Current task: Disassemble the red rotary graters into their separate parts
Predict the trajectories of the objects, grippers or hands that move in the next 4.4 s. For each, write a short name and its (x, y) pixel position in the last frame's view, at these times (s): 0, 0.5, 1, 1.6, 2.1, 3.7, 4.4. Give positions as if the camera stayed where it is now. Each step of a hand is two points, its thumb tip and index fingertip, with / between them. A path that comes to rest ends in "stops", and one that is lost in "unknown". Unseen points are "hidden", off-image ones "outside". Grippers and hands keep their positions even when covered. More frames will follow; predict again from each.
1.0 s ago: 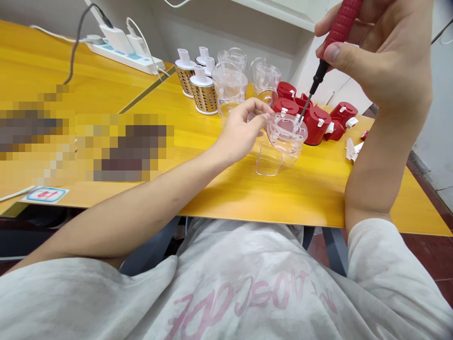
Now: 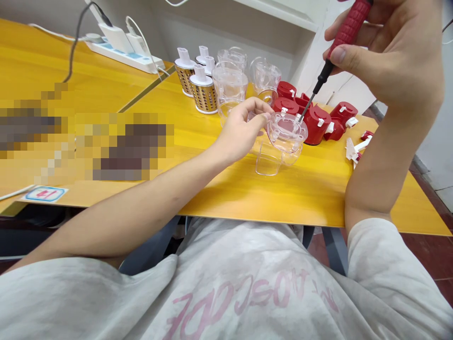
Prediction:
left hand: (267, 118)/(267, 117) (267, 118)/(267, 116) (267, 118)/(268, 117) (267, 118)/(267, 117) (267, 118)/(267, 117) (278, 112)/(267, 117) (279, 117)/(271, 111)
right hand: (335, 63)/outside (335, 66)/outside (329, 67)/outside (319, 61)/outside (320, 58)/outside (357, 47)/outside (354, 60)/outside

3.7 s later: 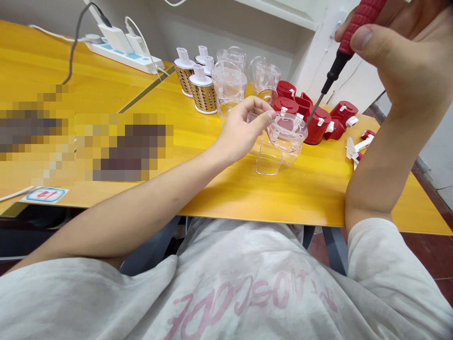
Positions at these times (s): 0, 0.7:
right hand: (357, 45)/outside (353, 59)/outside

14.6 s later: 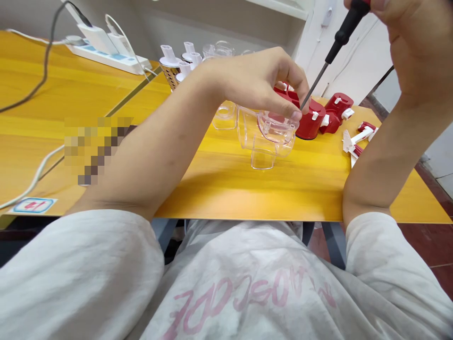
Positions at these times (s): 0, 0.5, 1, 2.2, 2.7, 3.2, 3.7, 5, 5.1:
red-handled screwdriver: hidden hidden hidden hidden hidden hidden (319, 64) (309, 58) (311, 57)

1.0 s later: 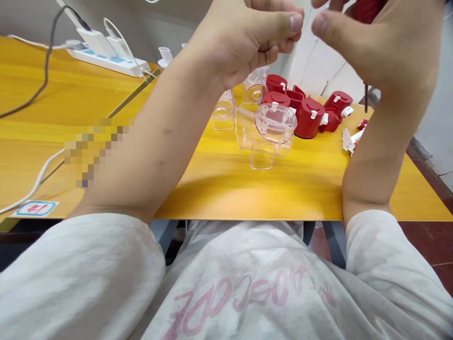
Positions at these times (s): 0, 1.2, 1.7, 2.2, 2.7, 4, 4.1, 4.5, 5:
red-handled screwdriver: hidden hidden hidden hidden (316, 63) (305, 56) (308, 55) (308, 55) hidden
left hand: (302, 19)/(301, 25) (272, 125)/(287, 106) unknown

